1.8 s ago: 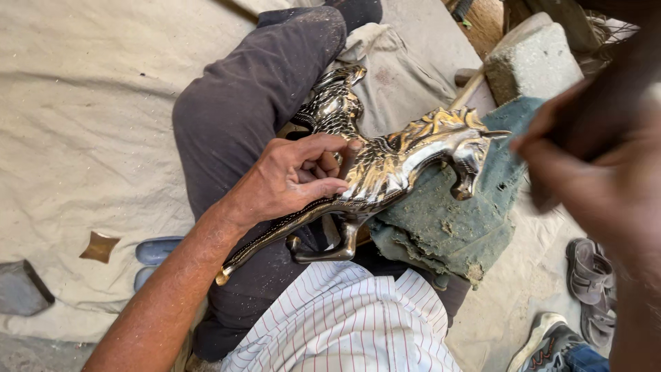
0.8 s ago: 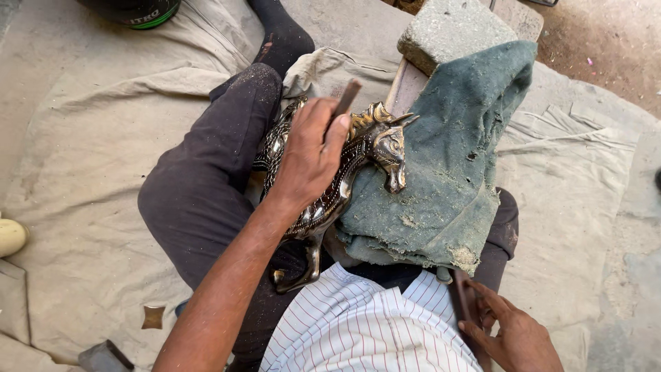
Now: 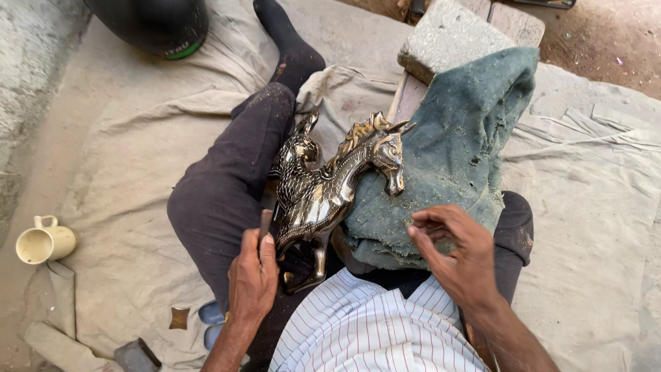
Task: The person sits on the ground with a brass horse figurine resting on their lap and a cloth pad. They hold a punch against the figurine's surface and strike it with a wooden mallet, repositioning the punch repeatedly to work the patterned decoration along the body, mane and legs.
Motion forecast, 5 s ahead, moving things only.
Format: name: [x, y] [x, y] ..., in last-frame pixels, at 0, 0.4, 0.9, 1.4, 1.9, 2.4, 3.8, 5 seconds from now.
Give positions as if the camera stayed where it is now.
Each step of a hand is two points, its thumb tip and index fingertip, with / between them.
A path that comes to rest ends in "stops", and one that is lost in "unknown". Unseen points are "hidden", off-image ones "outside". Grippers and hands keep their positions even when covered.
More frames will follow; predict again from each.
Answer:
brass horse figurine: [320, 198] [324, 199] [326, 194] [326, 195] [348, 174] stops
small metal punch: [264, 225] [259, 226] [274, 220] [280, 232] [270, 225] [328, 182] [376, 185] [380, 202]
dark wooden mallet stick: [477, 339] [477, 339] [477, 339] [477, 339] [477, 339] [525, 285] [523, 158] [512, 183]
left hand: [271, 239]/[270, 239] [263, 242]/[271, 251] [278, 234]/[275, 238] [283, 249]/[281, 244] [280, 233]/[280, 212] [336, 208]/[334, 178] [366, 210]/[378, 171] [366, 223]/[386, 191]
right hand: [412, 232]/[416, 218] [398, 228]/[402, 215] [392, 223]/[395, 211] [393, 230]/[396, 216] [468, 300]/[481, 268] [511, 317]/[513, 278] [461, 233]/[476, 200] [466, 273]/[487, 253]

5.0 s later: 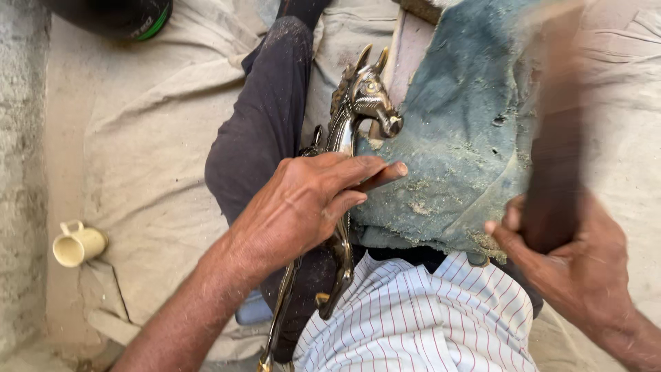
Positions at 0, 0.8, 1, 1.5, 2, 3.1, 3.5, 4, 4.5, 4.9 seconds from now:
small metal punch: [382, 177] [371, 169] [379, 179] [369, 175] [328, 175] [339, 194] [329, 189] [342, 192] [360, 199] [320, 178]
dark wooden mallet stick: [556, 134] [550, 96] [536, 115] [578, 117] [488, 116] [405, 145] [440, 95] [414, 146] [454, 196] [586, 140]
left hand: [368, 203]/[387, 164] [362, 200]/[369, 153] [365, 206]/[380, 166] [362, 205]/[369, 159] [339, 199]/[334, 160] [337, 212]/[329, 184] [335, 210]/[321, 178] [342, 216]/[333, 181] [348, 219]/[346, 184] [332, 201]/[322, 163]
right hand: [494, 238]/[522, 214] [492, 209]/[514, 184] [477, 221]/[496, 194] [487, 202]/[498, 185] [489, 218]/[513, 190] [478, 185]/[465, 140] [483, 174]/[469, 142] [490, 188]/[478, 161] [529, 241]/[519, 213] [529, 193]/[555, 169]

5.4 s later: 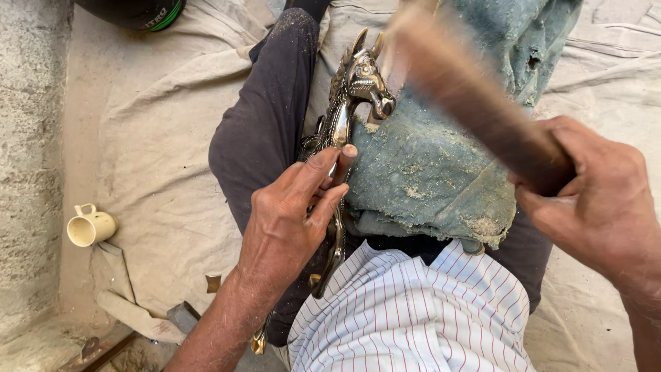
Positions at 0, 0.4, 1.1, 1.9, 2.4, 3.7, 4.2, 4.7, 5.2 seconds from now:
small metal punch: [344, 164] [352, 169] [353, 171] [354, 176] [352, 179] [322, 170] [315, 184] [325, 189] [328, 187]
dark wooden mallet stick: [483, 109] [585, 112] [543, 106] [563, 115] [605, 111] [448, 110] [401, 131] [459, 169] [470, 169]
left hand: [344, 191]/[340, 146] [347, 194]/[341, 149] [346, 196]/[345, 153] [346, 198]/[343, 155] [348, 201]/[344, 160] [333, 187]/[318, 155] [331, 190]/[313, 169] [333, 192]/[319, 171] [335, 189]/[322, 166]
right hand: [516, 184]/[523, 158] [502, 176]/[518, 161] [515, 205]/[525, 171] [514, 197]/[523, 180] [521, 194]/[534, 170] [507, 168]/[517, 132] [493, 175]/[488, 146] [506, 170]/[500, 147] [534, 186]/[533, 151]

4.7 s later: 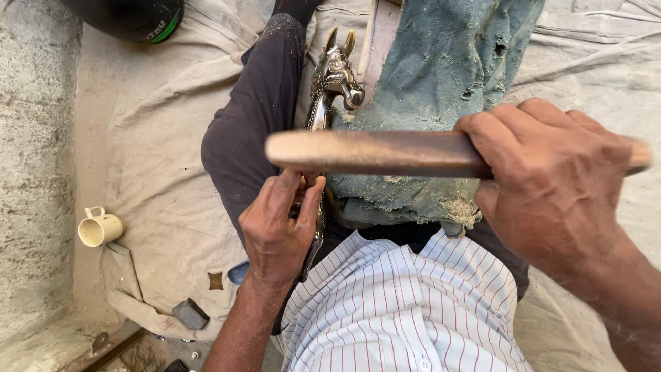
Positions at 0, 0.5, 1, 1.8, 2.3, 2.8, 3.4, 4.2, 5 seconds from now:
small metal punch: [310, 179] [312, 177] [316, 170] [240, 154] [352, 150] [372, 159] [390, 188] [383, 195] [346, 183]
dark wooden mallet stick: [434, 154] [446, 155] [458, 106] [555, 153] [554, 190] [552, 175] [511, 191] [469, 186] [576, 244]
left hand: [318, 182]/[303, 161] [320, 180]/[305, 157] [324, 183]/[310, 155] [265, 167]/[243, 138] [344, 179]/[363, 140] [357, 176]/[372, 156] [395, 194]/[382, 186] [388, 199]/[379, 193] [335, 200]/[360, 170]
right hand: [478, 153]/[469, 130] [508, 168]/[502, 133] [486, 152]/[495, 128] [512, 224]/[528, 206] [465, 254]/[490, 205] [453, 233]/[473, 215] [426, 232]/[445, 227] [428, 232]/[446, 227] [491, 236]/[508, 223]

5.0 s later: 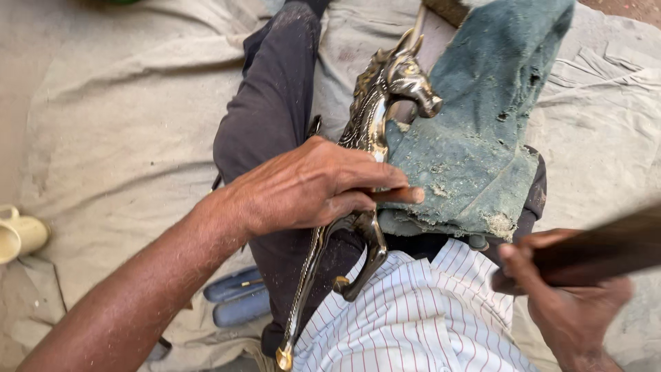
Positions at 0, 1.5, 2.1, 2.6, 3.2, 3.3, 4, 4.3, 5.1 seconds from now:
small metal punch: [397, 195] [415, 178] [412, 182] [410, 181] [408, 189] [410, 187] [406, 185] [408, 187] [426, 184]
dark wooden mallet stick: [584, 256] [541, 197] [470, 214] [518, 208] [501, 212] [573, 212] [629, 245] [656, 227] [527, 232]
left hand: [381, 212]/[416, 183] [389, 192]/[403, 171] [388, 201]/[412, 173] [386, 205]/[416, 168] [380, 207]/[412, 175] [385, 205]/[417, 172] [387, 205]/[420, 166] [385, 203]/[417, 167] [394, 204]/[431, 175]
right hand: [504, 248]/[520, 237] [476, 246]/[492, 234] [473, 256]/[485, 241] [471, 249]/[486, 238] [481, 247]/[497, 241] [479, 242]/[498, 239] [541, 224]/[561, 221] [549, 222]/[578, 221] [468, 258]/[487, 250]

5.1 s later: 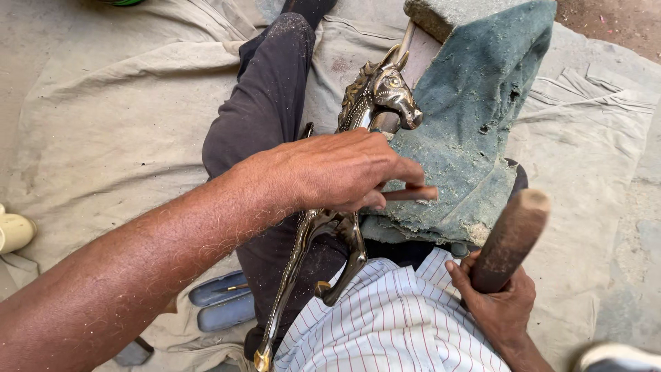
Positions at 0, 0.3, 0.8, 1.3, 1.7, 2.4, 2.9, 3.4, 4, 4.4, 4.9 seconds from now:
small metal punch: [410, 193] [410, 211] [410, 220] [407, 215] [408, 209] [401, 216] [397, 213] [394, 199] [313, 154] [327, 144] [348, 160]
dark wooden mallet stick: [508, 243] [460, 235] [451, 230] [492, 245] [487, 242] [444, 232] [563, 297] [570, 296] [520, 214] [557, 98] [439, 152]
left hand: [379, 212]/[415, 185] [405, 220]/[408, 203] [421, 232]/[397, 212] [397, 216]/[411, 205] [391, 211]/[400, 202] [381, 217]/[406, 207] [371, 221]/[406, 205] [374, 215]/[407, 202] [323, 177]/[317, 137] [338, 173]/[326, 146] [346, 190]/[348, 146]
right hand: [452, 267]/[470, 260] [435, 261]/[449, 256] [412, 255]/[432, 249] [423, 249]/[444, 241] [414, 253]/[434, 247] [413, 255]/[436, 253] [447, 259]/[474, 250] [491, 257]/[503, 265] [476, 258]/[488, 233] [497, 175]/[515, 159] [494, 173]/[484, 147]

